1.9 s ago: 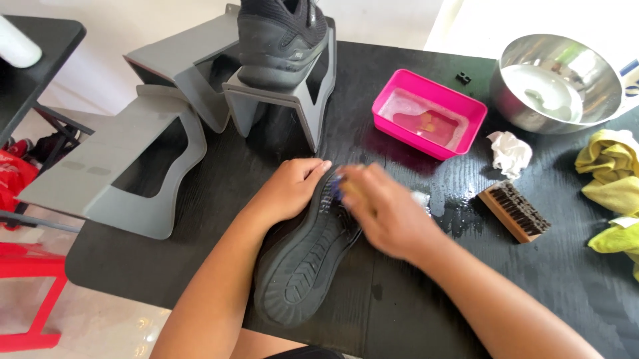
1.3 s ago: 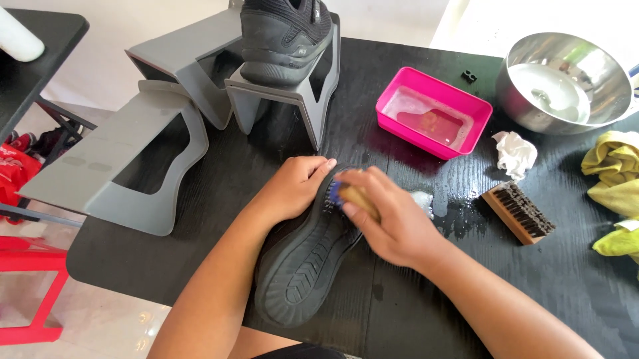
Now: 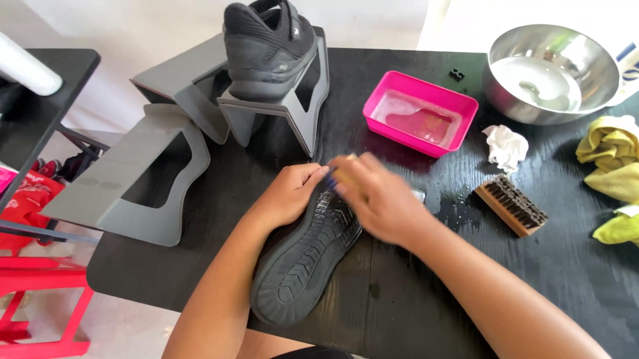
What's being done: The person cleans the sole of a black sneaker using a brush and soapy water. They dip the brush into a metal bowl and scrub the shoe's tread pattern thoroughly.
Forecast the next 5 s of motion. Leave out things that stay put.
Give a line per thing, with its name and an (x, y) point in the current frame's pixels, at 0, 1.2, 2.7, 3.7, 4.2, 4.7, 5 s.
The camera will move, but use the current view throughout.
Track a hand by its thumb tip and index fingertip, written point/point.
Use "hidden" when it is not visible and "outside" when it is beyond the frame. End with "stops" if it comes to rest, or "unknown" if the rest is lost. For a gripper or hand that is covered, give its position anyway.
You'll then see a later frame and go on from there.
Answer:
wooden brush with blue bristles: (345, 183) (340, 200) (346, 186) (336, 203) (333, 202) (333, 203) (347, 187)
right hand: (339, 188)/(332, 164) (334, 205)/(322, 179) (342, 190)/(331, 169) (331, 208)/(317, 186) (331, 207)/(316, 183) (328, 207)/(315, 184) (341, 190)/(336, 168)

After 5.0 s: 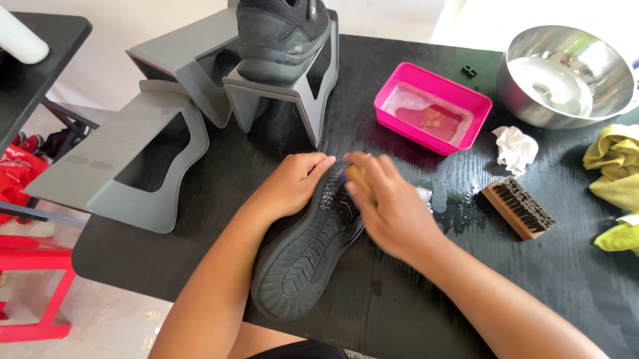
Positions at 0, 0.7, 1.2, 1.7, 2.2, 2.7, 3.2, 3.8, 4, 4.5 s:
wooden brush with blue bristles: (357, 182) (359, 178) (356, 187) (340, 203) (378, 156) (367, 176) (370, 170) (374, 168) (366, 165) (360, 184)
left hand: (327, 158)/(321, 183) (325, 161)/(320, 185) (326, 160)/(324, 183) (327, 159)/(324, 182) (335, 157)/(337, 180) (331, 154)/(338, 174) (335, 159)/(343, 180) (328, 154)/(330, 177) (331, 156)/(327, 182) (329, 156)/(324, 183)
right hand: (352, 185)/(347, 161) (350, 181)/(347, 154) (348, 193)/(342, 166) (334, 215)/(324, 187) (370, 163)/(366, 132) (360, 181)/(347, 154) (367, 178)/(359, 151) (365, 177)/(359, 144) (358, 169)/(355, 142) (352, 192)/(349, 166)

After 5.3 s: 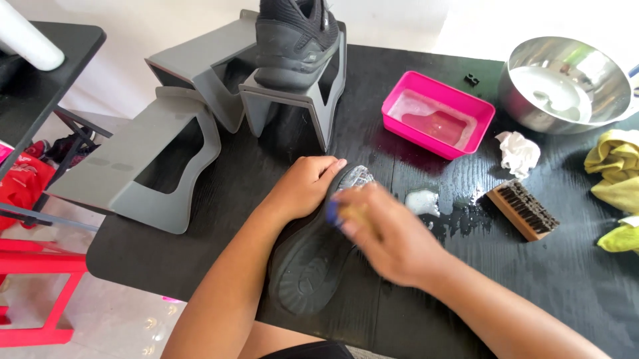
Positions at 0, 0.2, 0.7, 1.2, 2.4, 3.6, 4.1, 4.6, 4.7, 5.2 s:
wooden brush with blue bristles: (350, 216) (366, 190) (363, 194) (341, 218) (350, 203) (358, 187) (372, 180) (357, 203) (350, 212) (368, 175)
right hand: (344, 225)/(338, 205) (359, 198)/(356, 176) (357, 200)/(355, 181) (332, 231)/(322, 202) (341, 210)/(336, 184) (352, 199)/(347, 173) (363, 188)/(360, 159) (347, 218)/(341, 190) (342, 225)/(333, 201) (362, 186)/(357, 162)

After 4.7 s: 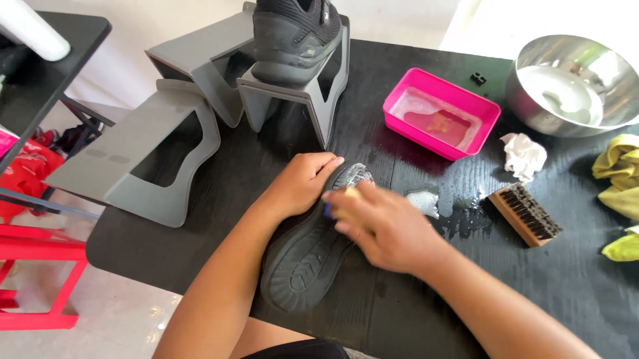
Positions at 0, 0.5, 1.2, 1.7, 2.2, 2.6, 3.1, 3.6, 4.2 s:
wooden brush with blue bristles: (346, 211) (367, 175) (347, 192) (363, 178) (344, 206) (350, 198) (368, 175) (371, 182) (374, 174)
left hand: (336, 160)/(332, 180) (336, 159)/(331, 183) (338, 159)/(336, 182) (342, 160)/(336, 183) (337, 159)/(332, 181) (339, 160)/(331, 183) (338, 160)/(331, 184) (338, 158)/(331, 183) (343, 160)/(347, 179)
right hand: (338, 224)/(330, 200) (360, 186)/(356, 161) (346, 192)/(338, 163) (358, 180)/(351, 157) (338, 215)/(327, 192) (339, 206)/(332, 180) (361, 181)/(358, 156) (361, 188)/(359, 160) (370, 181)/(361, 156)

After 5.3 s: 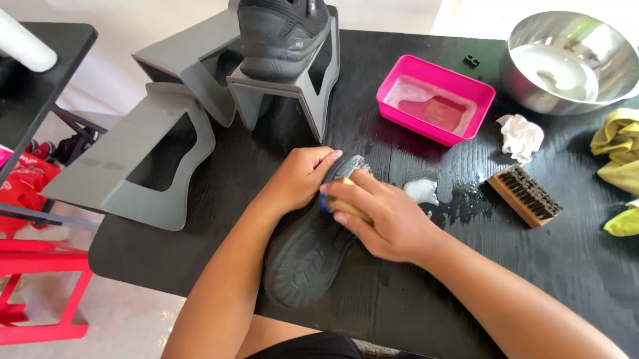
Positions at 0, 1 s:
wooden brush with blue bristles: (342, 203) (355, 186)
right hand: (336, 216)/(325, 191) (351, 188)/(340, 168)

